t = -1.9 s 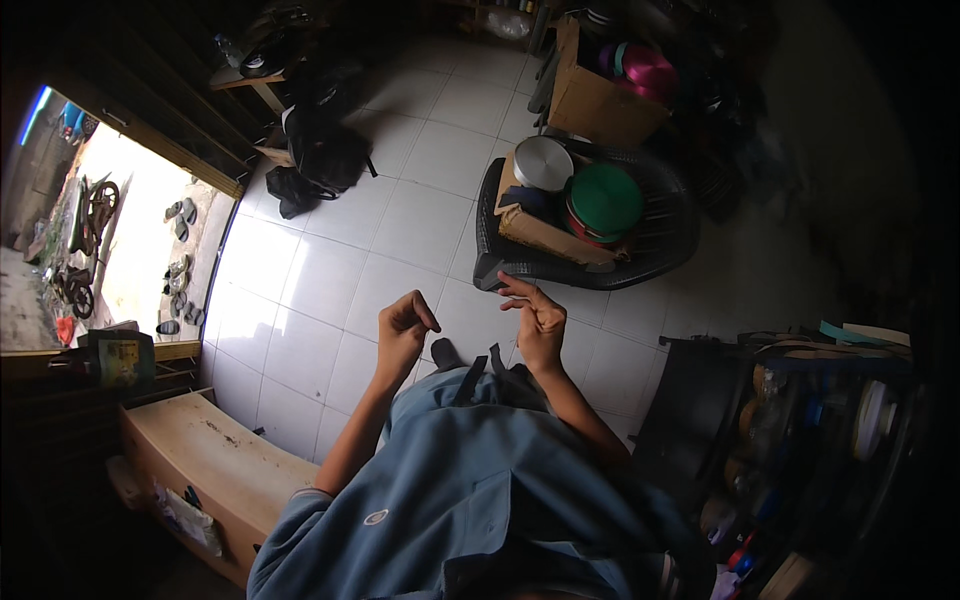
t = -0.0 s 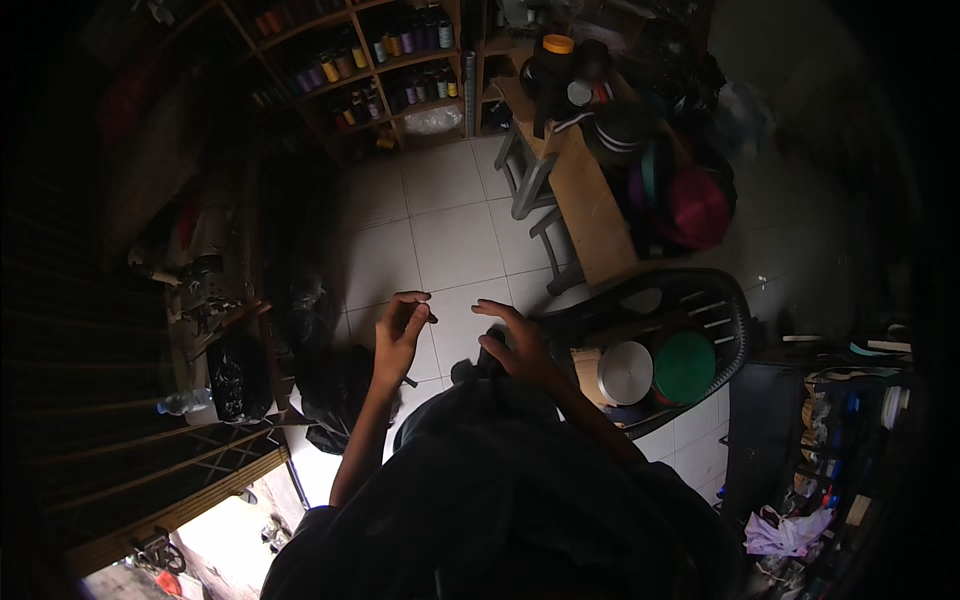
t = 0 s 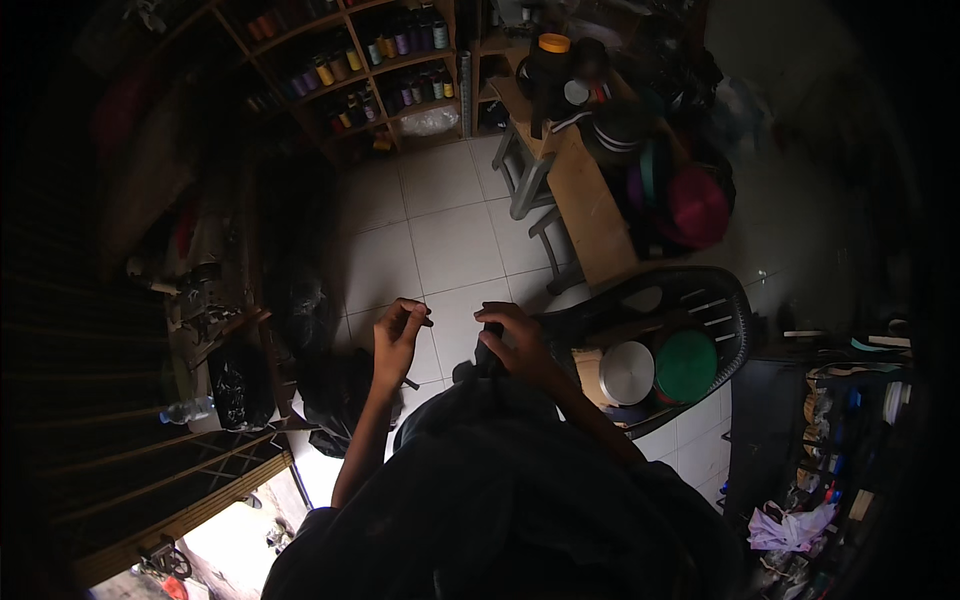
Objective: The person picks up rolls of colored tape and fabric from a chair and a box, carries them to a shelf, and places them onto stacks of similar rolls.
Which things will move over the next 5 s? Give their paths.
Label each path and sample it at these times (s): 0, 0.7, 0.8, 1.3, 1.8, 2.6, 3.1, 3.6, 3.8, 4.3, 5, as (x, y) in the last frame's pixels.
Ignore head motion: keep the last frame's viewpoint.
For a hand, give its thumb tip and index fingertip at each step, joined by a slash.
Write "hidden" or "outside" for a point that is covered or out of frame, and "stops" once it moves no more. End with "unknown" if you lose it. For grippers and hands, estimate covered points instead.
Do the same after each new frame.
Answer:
small gray webbing roll: (576, 91) (576, 91) (576, 91) (576, 91) (576, 91) (581, 98) (585, 93) (603, 72) (610, 52) (603, 62) (552, 238)
small dark brown webbing roll: (590, 58) (590, 58) (590, 58) (590, 58) (590, 58) (590, 58) (600, 72) (596, 45) (600, 43) (603, 75) (583, 240)
left hand: (424, 309)/(422, 303) (467, 130)/(470, 123) (491, 113)/(488, 99) (550, 66)/(555, 47) (555, 70)/(572, 48) (559, 70)/(572, 46) (589, 75)/(608, 60) (588, 35)/(590, 35) (591, 33)/(605, 38) (588, 78)/(624, 70) (561, 233)/(611, 246)
right hand: (484, 334)/(484, 314) (526, 141)/(544, 116) (538, 136)/(545, 117) (558, 100)/(563, 92) (567, 119)/(589, 104) (568, 112)/(597, 116) (571, 102)/(598, 116) (607, 89)/(605, 93) (622, 78)/(605, 71) (604, 88)/(604, 89) (531, 262)/(568, 266)

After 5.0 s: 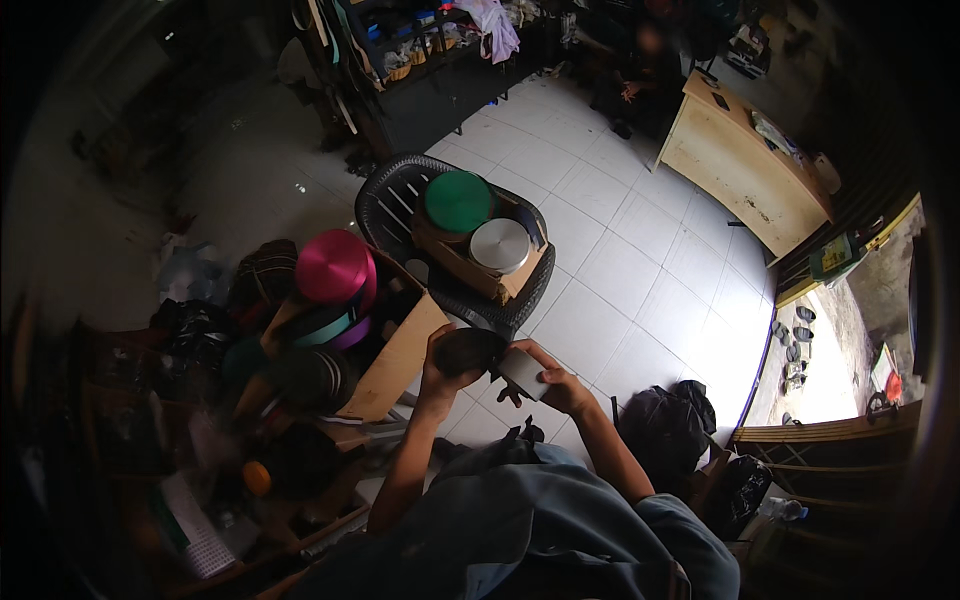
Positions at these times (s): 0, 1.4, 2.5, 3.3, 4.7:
small gray webbing roll: (523, 372) (641, 127) (540, 49) (486, 20) outside
small dark brown webbing roll: (468, 352) (614, 132) (499, 66) (458, 49) (412, 45)
left hand: (482, 373)/(453, 326) (619, 134)/(603, 127) (489, 61)/(488, 63) (450, 46)/(450, 49) (410, 42)/(403, 48)
right hand: (543, 376)/(509, 349) (650, 142)/(631, 137) (546, 62)/(531, 56) (490, 20)/(479, 29) outside

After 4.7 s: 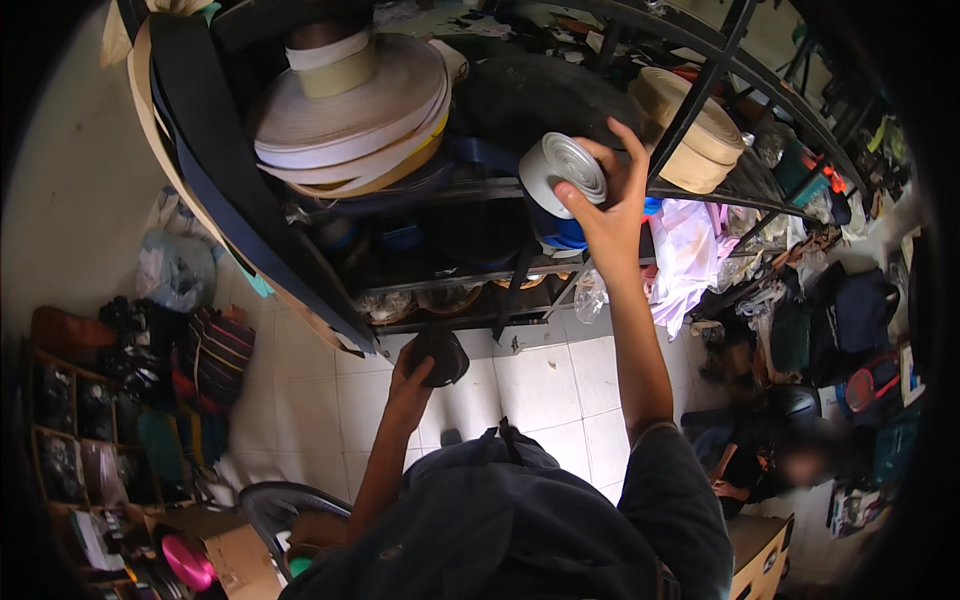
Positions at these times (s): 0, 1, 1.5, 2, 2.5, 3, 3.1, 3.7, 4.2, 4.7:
small gray webbing roll: (562, 174) (423, 574) outside outside outside (328, 576) (332, 570) (330, 572) (330, 567) (324, 575)
small dark brown webbing roll: (437, 357) (423, 578) outside hidden hidden hidden hidden hidden hidden hidden
left hand: (430, 360)/(424, 338) (409, 596)/(405, 572) outside outside outside outside outside outside outside outside
right hand: (554, 183)/(605, 127) (436, 582)/(403, 568) outside outside outside/(336, 593) (332, 583)/(312, 564) (335, 578)/(317, 553) (329, 581)/(324, 556) (329, 575)/(322, 550) (326, 577)/(308, 560)

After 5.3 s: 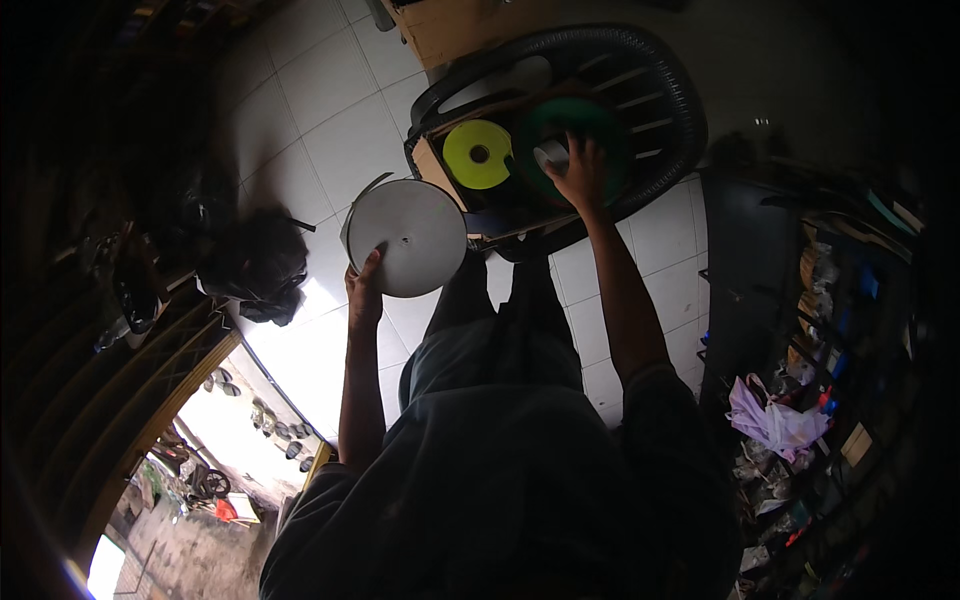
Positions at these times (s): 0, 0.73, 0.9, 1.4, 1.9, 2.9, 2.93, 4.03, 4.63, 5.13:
small gray webbing roll: (552, 154) (496, 191) (490, 194) hidden hidden hidden hidden hidden hidden hidden
large silver-gray webbing roll: (406, 238) (409, 247) (415, 244) (424, 238) (518, 288) (698, 430) (699, 431) (811, 386) (826, 391) (837, 392)
left hand: (374, 253)/(379, 243) (378, 255)/(383, 244) (382, 253)/(387, 242) (391, 243)/(394, 232) (475, 257)/(477, 228) (691, 384)/(703, 357) (695, 385)/(706, 359) (816, 359)/(810, 336) (835, 375)/(835, 354) (842, 391)/(849, 376)
right hand: (547, 166)/(569, 129) (504, 206)/(504, 164) (497, 208)/(498, 165) (493, 203)/(501, 169) (558, 202)/(553, 176) (691, 405)/(695, 383) (695, 407)/(695, 386) (780, 396)/(779, 376) (792, 402)/(791, 388) (830, 404)/(832, 394)

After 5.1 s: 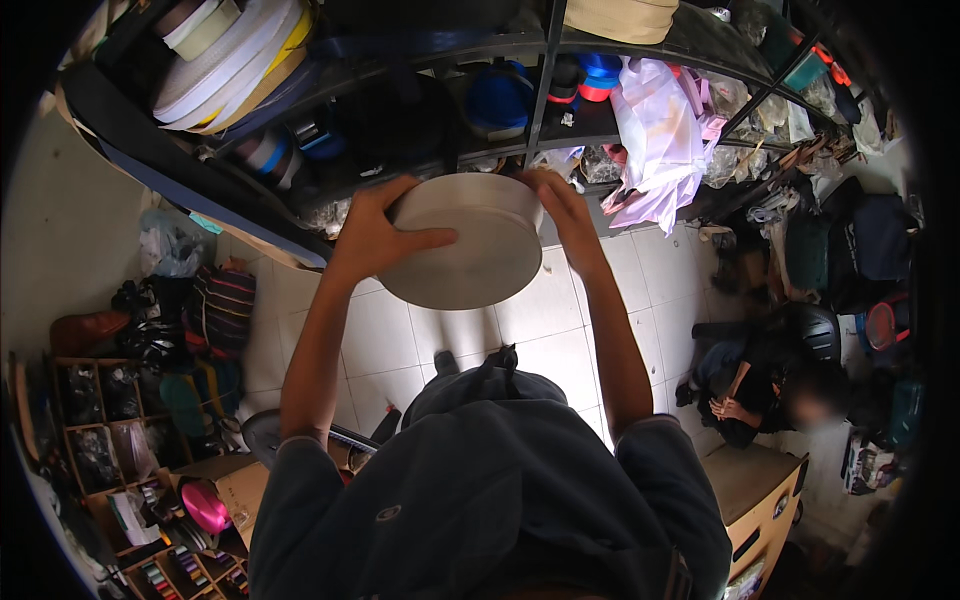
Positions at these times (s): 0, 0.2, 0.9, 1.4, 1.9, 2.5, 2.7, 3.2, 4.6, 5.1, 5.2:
large silver-gray webbing roll: (461, 244) (454, 211) (426, 158) (437, 136) (488, 134) (512, 195) (500, 214) (459, 254) (493, 266) (484, 259) (486, 242)
left hand: (449, 237)/(431, 200) (450, 204)/(436, 166) (387, 135)/(380, 122) (391, 124)/(382, 112) (484, 206)/(485, 197) (394, 219)/(415, 207) (403, 174)/(425, 169) (437, 174)/(456, 148) (476, 236)/(506, 199) (472, 226)/(488, 184) (466, 208)/(478, 164)
right hand: (536, 184)/(521, 177) (516, 154)/(511, 167) (538, 154)/(509, 149) (495, 158)/(508, 136) (543, 149)/(557, 127) (558, 203)/(566, 179) (542, 214)/(543, 192) (508, 248)/(504, 230) (519, 252)/(537, 201) (526, 226)/(531, 183) (565, 205)/(543, 172)

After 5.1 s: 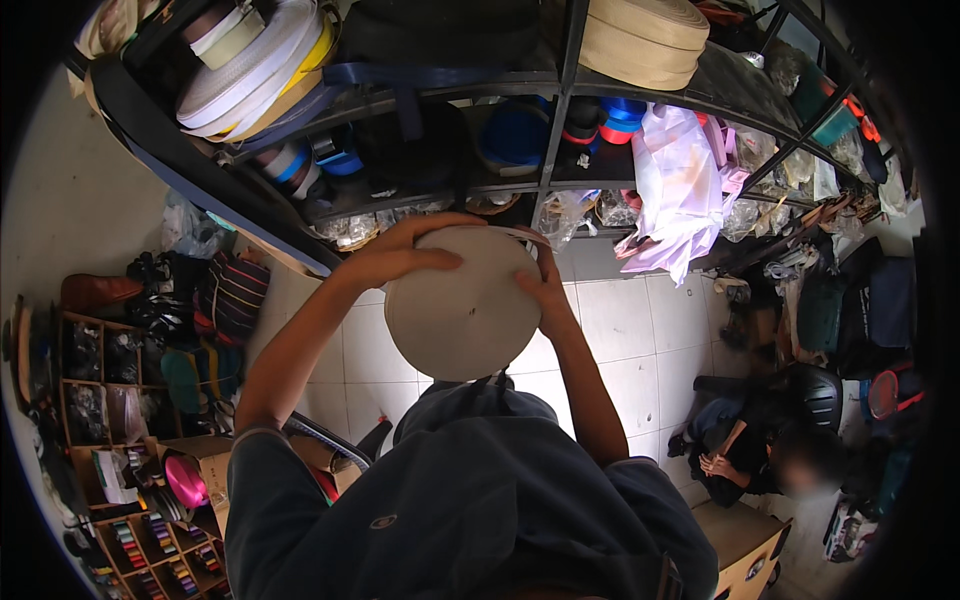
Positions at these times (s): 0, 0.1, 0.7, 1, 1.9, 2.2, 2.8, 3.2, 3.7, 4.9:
large silver-gray webbing roll: (463, 303) (465, 289) (410, 148) (429, 32) outside outside outside outside (412, 1) hidden
left hand: (458, 268)/(482, 227) (451, 252)/(472, 206) (380, 97)/(409, 55) (368, 3)/(392, 1) outside outside (459, 31)/outside (458, 27)/outside (343, 272)/(322, 250) (332, 533)/(333, 535)
right hand: (517, 271)/(532, 226) (558, 254)/(545, 216) (519, 118)/(517, 91) (522, 30)/(546, 8) outside outside outside outside (434, 158)/(460, 110) (301, 503)/(302, 503)

